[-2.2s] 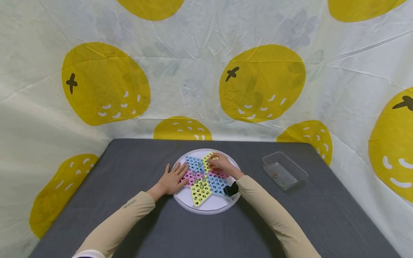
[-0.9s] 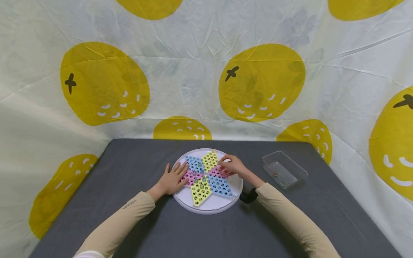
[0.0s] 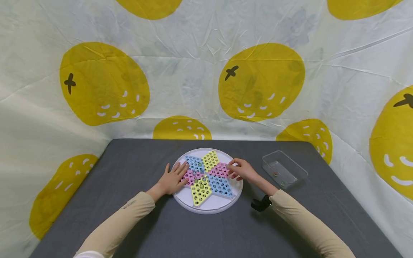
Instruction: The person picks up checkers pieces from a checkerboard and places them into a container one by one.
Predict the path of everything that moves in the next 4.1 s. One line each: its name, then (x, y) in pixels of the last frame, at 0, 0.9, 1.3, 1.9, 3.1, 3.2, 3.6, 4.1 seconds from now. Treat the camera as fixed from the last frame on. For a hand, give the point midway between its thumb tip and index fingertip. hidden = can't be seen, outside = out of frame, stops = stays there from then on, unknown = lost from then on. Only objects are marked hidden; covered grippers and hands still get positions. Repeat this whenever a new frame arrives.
small glass marble: (228, 166) (244, 168) (257, 165) (271, 163) (296, 161) (295, 161) (293, 160) hidden
right hand: (232, 168) (250, 170) (261, 167) (277, 164) (302, 160) (302, 160) (299, 159) (298, 160)

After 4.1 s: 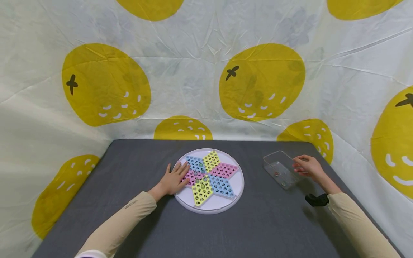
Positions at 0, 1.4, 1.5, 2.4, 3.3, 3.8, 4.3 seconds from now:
right hand: (299, 159) (285, 159) (282, 159) (262, 163) (248, 167) (239, 168) (230, 168)

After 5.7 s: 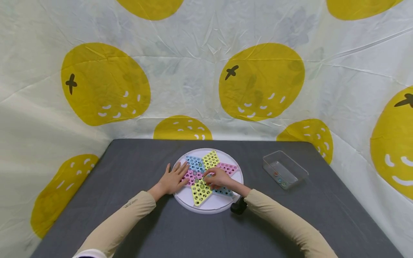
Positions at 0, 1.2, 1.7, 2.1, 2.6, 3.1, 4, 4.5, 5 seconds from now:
small glass marble: (203, 178) (203, 177) (204, 177) (206, 176) (213, 174) (223, 172) (244, 168) (257, 166) (273, 164)
right hand: (207, 180) (208, 180) (209, 179) (210, 178) (217, 177) (228, 175) (249, 170) (263, 167) (280, 165)

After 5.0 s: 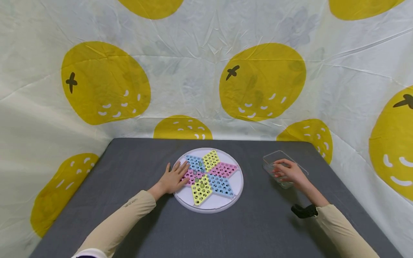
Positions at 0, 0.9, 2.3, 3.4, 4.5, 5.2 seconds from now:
small glass marble: (273, 164) (289, 158) hidden hidden hidden hidden
right hand: (280, 165) (295, 159) (295, 160) (278, 161) (256, 159) (241, 160)

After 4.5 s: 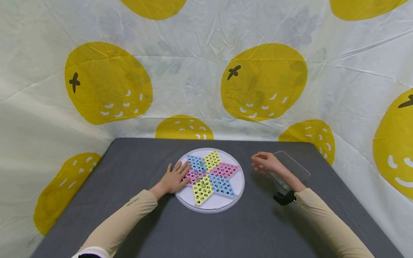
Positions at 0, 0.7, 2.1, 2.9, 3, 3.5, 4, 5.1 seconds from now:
right hand: (257, 159) (242, 160) (216, 165) (208, 164) stops

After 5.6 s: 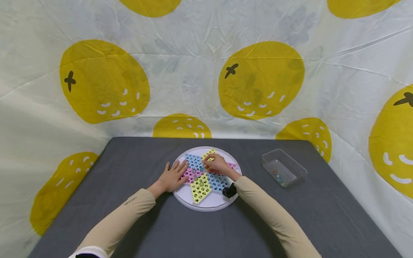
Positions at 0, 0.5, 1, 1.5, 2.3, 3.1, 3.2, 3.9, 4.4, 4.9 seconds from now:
small glass marble: (204, 162) (207, 163) (210, 165) (216, 165) (233, 166) (255, 164) (257, 163) (274, 160) (284, 159) (288, 158)
right hand: (207, 163) (211, 165) (214, 167) (219, 167) (238, 169) (260, 165) (262, 165) (280, 161) (291, 159) (293, 158)

